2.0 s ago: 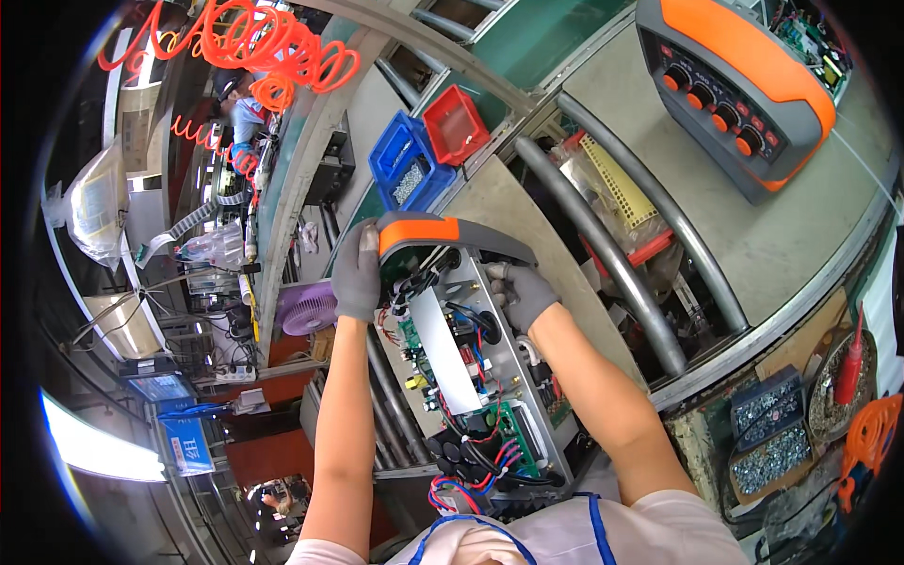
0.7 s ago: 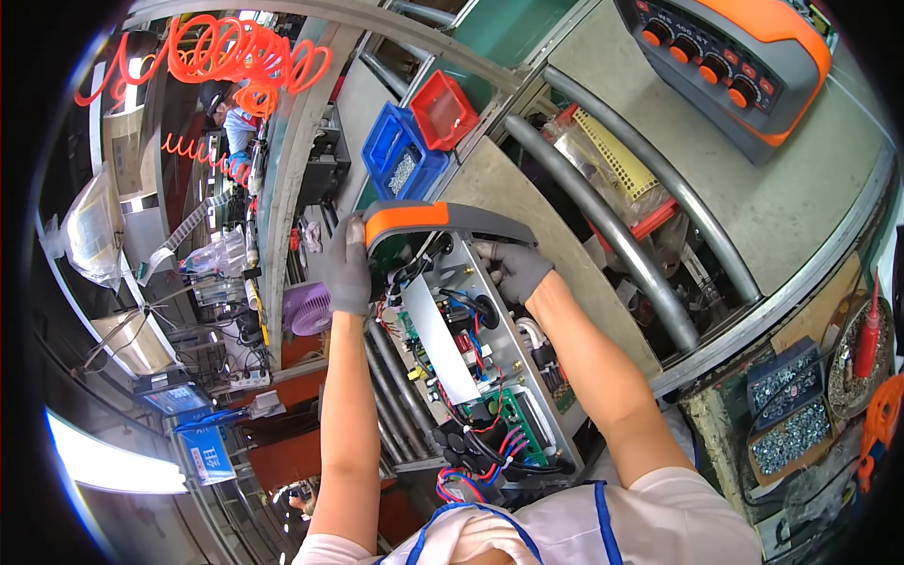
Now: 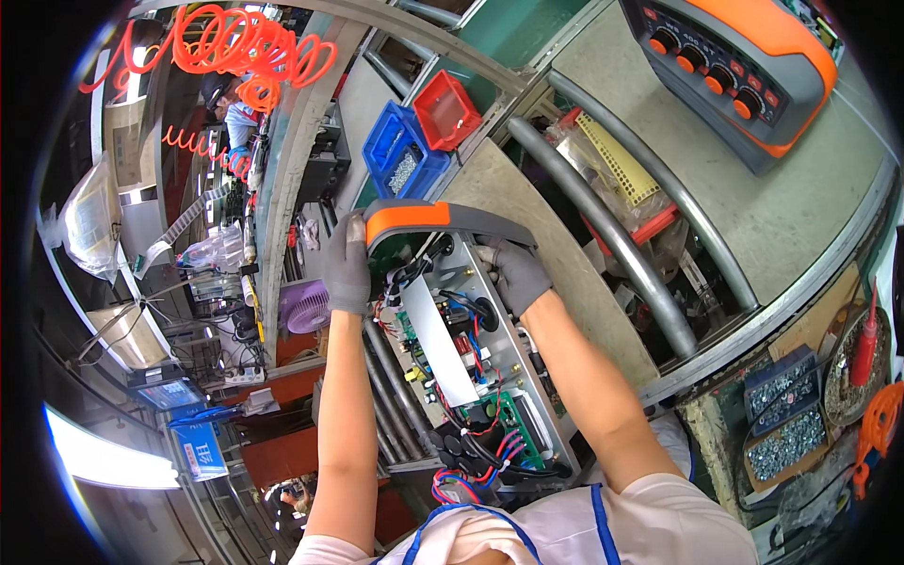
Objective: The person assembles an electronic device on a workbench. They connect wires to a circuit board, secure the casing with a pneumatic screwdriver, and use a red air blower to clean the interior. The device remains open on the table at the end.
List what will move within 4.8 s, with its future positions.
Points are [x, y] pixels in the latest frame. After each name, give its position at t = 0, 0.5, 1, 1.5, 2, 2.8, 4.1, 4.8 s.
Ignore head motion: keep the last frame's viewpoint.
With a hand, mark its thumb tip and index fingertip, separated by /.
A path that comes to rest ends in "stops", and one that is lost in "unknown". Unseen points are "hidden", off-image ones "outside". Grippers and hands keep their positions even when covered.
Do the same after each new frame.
open device with orange and gray front panel: [462, 342] [464, 342] [472, 339] [477, 336] [476, 336] [476, 336] [478, 344] [483, 389]
left hand: [355, 221]/[360, 211] [356, 220]/[359, 212] [358, 222]/[360, 214] [361, 222]/[362, 214] [359, 220]/[362, 212] [361, 221]/[364, 214] [382, 210]/[356, 177] [824, 342]/[828, 330]
right hand: [478, 250]/[472, 240] [476, 250]/[470, 239] [480, 247]/[476, 239] [482, 250]/[479, 243] [481, 251]/[481, 238] [482, 243]/[477, 239] [779, 517]/[787, 509] unknown

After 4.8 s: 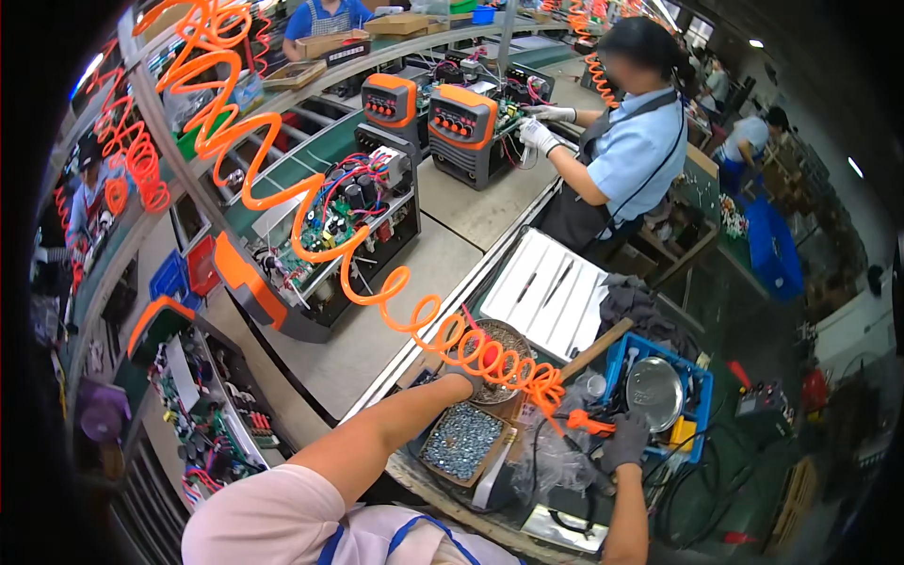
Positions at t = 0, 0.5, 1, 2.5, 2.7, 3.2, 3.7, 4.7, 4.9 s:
pneumatic screwdriver: hidden hidden [592, 482] [592, 482] [592, 482] [594, 475] [635, 488] [575, 464] [590, 463]
orange corded glue gun: [590, 424] [631, 413] [755, 384] [633, 420] [631, 416] [629, 426] [629, 426] [629, 426] hidden
left hand: [474, 373]/[479, 366] [474, 359]/[475, 352] [468, 343]/[473, 350] [470, 368]/[474, 365] [465, 365]/[470, 367] [448, 390]/[462, 385] [468, 386]/[481, 377] [481, 424]/[493, 421] [443, 420]/[457, 418]
right hand: [612, 438]/[616, 422] [646, 428]/[661, 416] [717, 417]/[730, 389] [651, 434]/[656, 417] [656, 441]/[666, 425] [598, 494]/[606, 476] [632, 511]/[648, 486] [554, 485]/[566, 464] [597, 486]/[606, 419]

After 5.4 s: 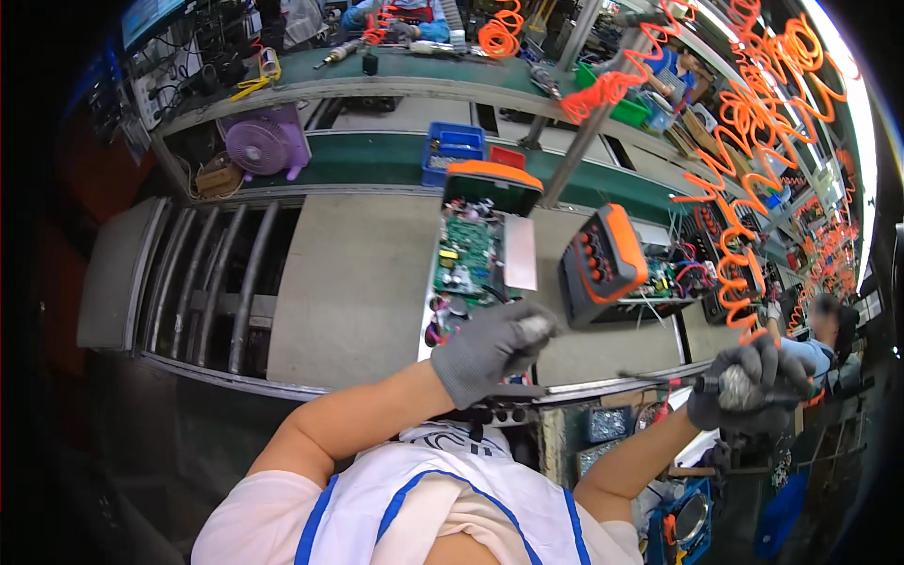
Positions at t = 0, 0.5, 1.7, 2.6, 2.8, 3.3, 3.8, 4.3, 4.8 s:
pneumatic screwdriver: [744, 386] [608, 172] [546, 146] [574, 104] [572, 101] [553, 103] [547, 102] [563, 104] [558, 121]
left hand: [545, 319]/[547, 336] [441, 242]/[452, 258] [453, 226]/[461, 241] [449, 250]/[464, 240] [443, 251]/[455, 248] [431, 267]/[446, 260] [418, 285]/[432, 274] [403, 270]/[419, 269] [403, 236]/[437, 245]
right hand: [784, 423]/[810, 370] [609, 166]/[629, 107] [535, 170]/[552, 121] [541, 108]/[552, 92] [539, 105]/[548, 89] [522, 111]/[528, 95] [515, 113]/[518, 102] [532, 110]/[539, 100] [535, 123]/[531, 90]

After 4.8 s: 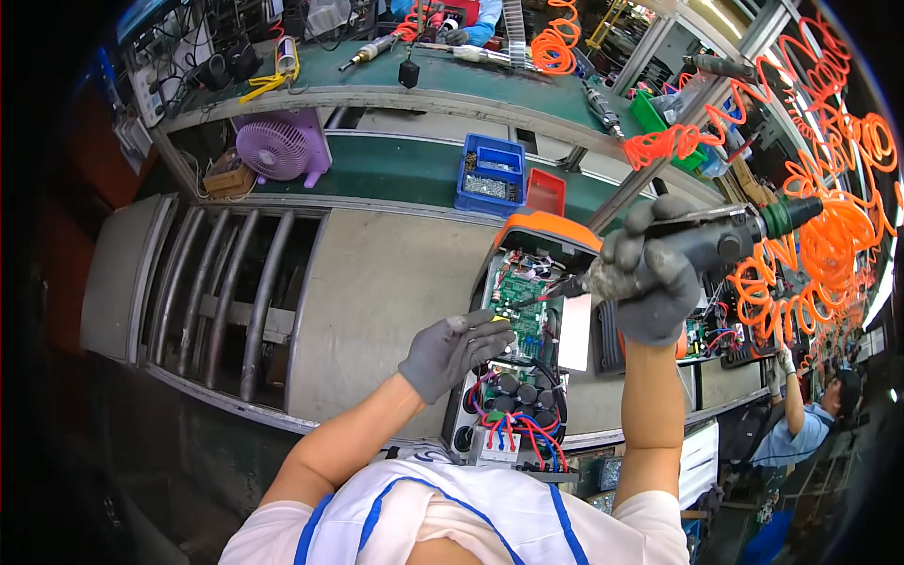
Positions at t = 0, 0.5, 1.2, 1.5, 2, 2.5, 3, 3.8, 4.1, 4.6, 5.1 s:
pneumatic screwdriver: [685, 251] [653, 288] [643, 327] [590, 309] [572, 295] [463, 201] [381, 155] [408, 162] [415, 162] [640, 251] [759, 493]
left hand: [464, 311]/[496, 315] [427, 379]/[431, 379] [454, 428]/[442, 418] [453, 422]/[440, 407] [445, 408]/[443, 377] [419, 337]/[441, 362] [404, 296]/[410, 295] [379, 294]/[401, 308] [387, 306]/[403, 317] [406, 290]/[442, 341] [602, 198]/[573, 196]
right hand: [665, 257]/[661, 198] [592, 317]/[611, 252] [577, 374]/[595, 309] [530, 366]/[552, 304] [528, 326]/[541, 234] [449, 216]/[458, 144] [369, 160]/[377, 125] [404, 151]/[405, 113] [413, 146]/[410, 105] [659, 259]/[677, 140] [760, 497]/[787, 451]

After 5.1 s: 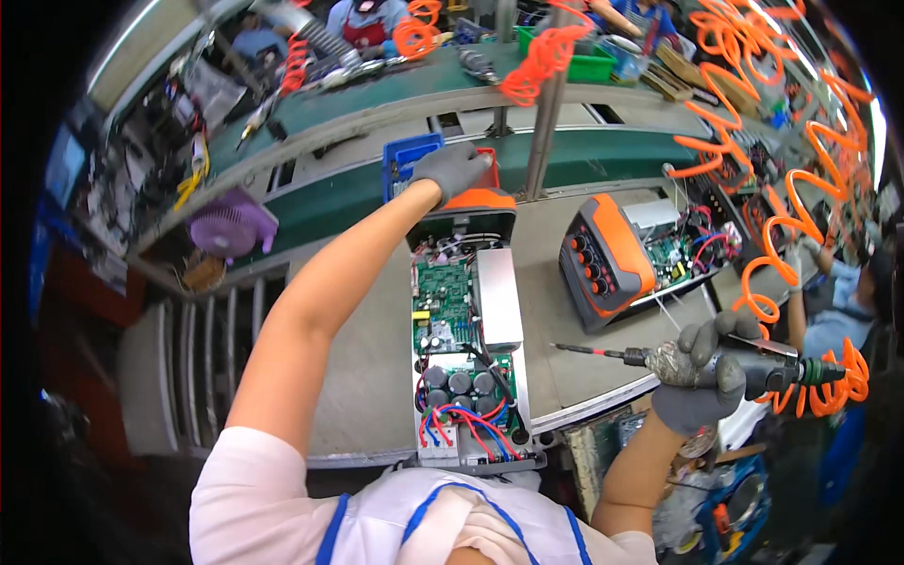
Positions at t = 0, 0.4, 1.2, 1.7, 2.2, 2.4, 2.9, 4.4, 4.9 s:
pneumatic screwdriver: [727, 364] [680, 397] [600, 340] [567, 310] [573, 310] [573, 314] [576, 314] [686, 409] [702, 435]
open device with orange and gray front panel: [466, 325] [458, 329] [444, 333] [428, 328] [439, 337] [435, 344] [430, 349] [420, 318] [420, 318]
left hand: [490, 158]/[470, 165] [475, 184]/[463, 192] [466, 199]/[457, 216] [441, 201]/[428, 212] [456, 215]/[438, 224] [449, 220]/[432, 229] [447, 223]/[428, 234] [600, 367]/[588, 391] [650, 425]/[643, 443]
right hand: [728, 369]/[745, 315] [688, 393]/[700, 371] [606, 325]/[614, 319] [574, 297]/[575, 289] [577, 299]/[577, 288] [580, 304]/[580, 292] [583, 303]/[582, 291] [699, 400]/[700, 392] [716, 425]/[717, 417]

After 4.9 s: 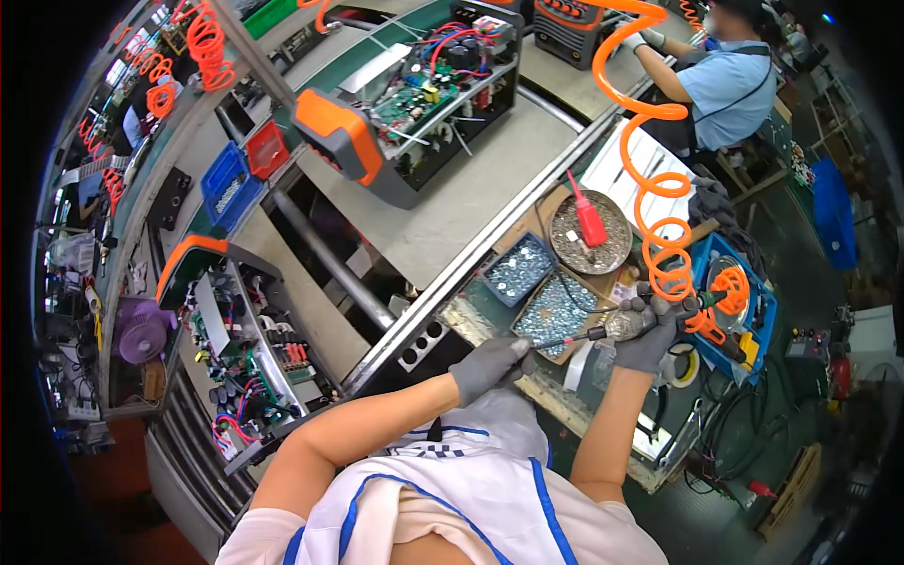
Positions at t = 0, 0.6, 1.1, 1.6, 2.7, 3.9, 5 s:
pneumatic screwdriver: [643, 321] [647, 316] [634, 324] hidden hidden hidden [619, 321]
open device with orange and gray front panel: [240, 346] [240, 346] [240, 346] [240, 346] [243, 368] [239, 372] [254, 344]
left hand: [527, 340]/[528, 368] [559, 235]/[557, 232] [568, 234]/[562, 231] [433, 301]/[427, 304] [188, 236]/[190, 246] [182, 241]/[183, 249] [199, 250]/[206, 227]
right hand: [659, 300]/[659, 284] [634, 309]/[637, 302] [625, 308]/[632, 303] [499, 304]/[512, 278] [252, 283]/[249, 285] [245, 280]/[239, 273] [616, 317]/[632, 314]

